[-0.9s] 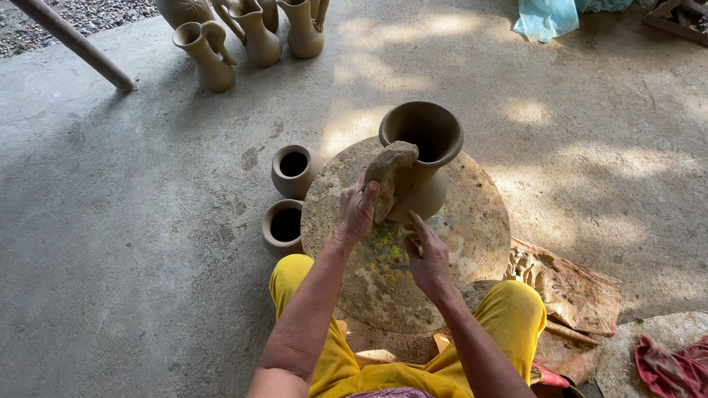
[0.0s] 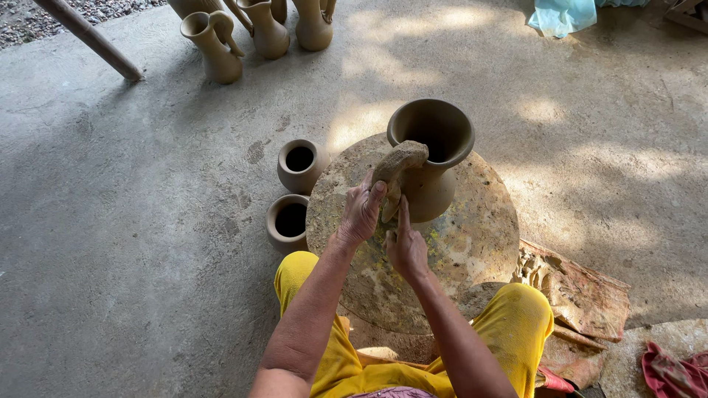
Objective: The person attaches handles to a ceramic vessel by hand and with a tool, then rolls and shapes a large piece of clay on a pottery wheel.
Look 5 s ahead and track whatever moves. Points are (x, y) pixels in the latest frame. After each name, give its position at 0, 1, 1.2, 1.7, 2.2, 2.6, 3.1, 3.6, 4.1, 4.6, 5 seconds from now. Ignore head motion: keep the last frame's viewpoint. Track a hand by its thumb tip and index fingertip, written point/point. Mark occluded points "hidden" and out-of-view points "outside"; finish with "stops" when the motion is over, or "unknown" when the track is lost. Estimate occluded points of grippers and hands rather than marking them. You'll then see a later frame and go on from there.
left hand: (382, 180)/(389, 167) (384, 181)/(387, 159) (387, 180)/(394, 165) (386, 181)/(395, 166) (384, 182)/(385, 156) (385, 183)/(386, 154) (358, 180)/(385, 163) (384, 184)/(391, 170) (383, 184)/(391, 171) (372, 181)/(386, 166) (373, 179)/(390, 170)
right hand: (391, 231)/(412, 193) (384, 229)/(414, 199) (374, 221)/(409, 187) (377, 224)/(410, 191) (402, 214)/(413, 181) (402, 214)/(409, 177) (403, 228)/(406, 226) (393, 190)/(405, 184) (398, 193)/(400, 186) (386, 203)/(402, 181) (389, 200)/(402, 182)

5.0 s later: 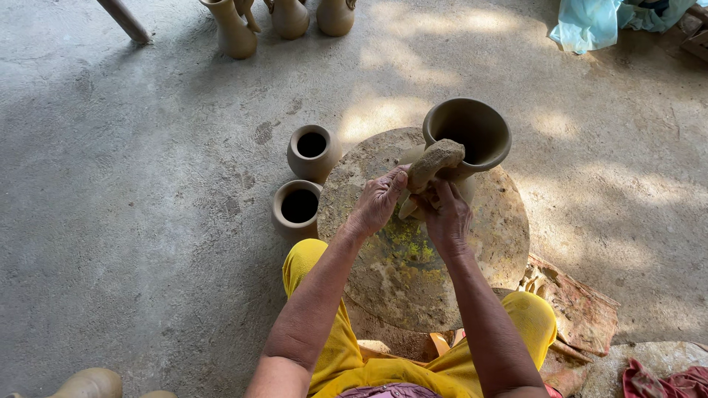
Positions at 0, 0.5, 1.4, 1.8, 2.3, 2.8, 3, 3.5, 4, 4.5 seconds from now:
left hand: (405, 173)/(419, 166) (394, 169)/(415, 160) (392, 166)/(407, 154) (392, 169)/(407, 157) (428, 198)/(404, 154) (423, 209)/(396, 168) (417, 221)/(391, 170) (411, 217)/(377, 168) (394, 230)/(389, 196) (404, 185)/(395, 154)
right hand: (412, 196)/(428, 180) (401, 205)/(434, 178) (399, 199)/(444, 174) (410, 194)/(450, 176) (442, 229)/(470, 208) (453, 236)/(486, 217) (458, 234)/(491, 217) (451, 238)/(476, 221) (448, 246)/(456, 228) (436, 231)/(455, 185)

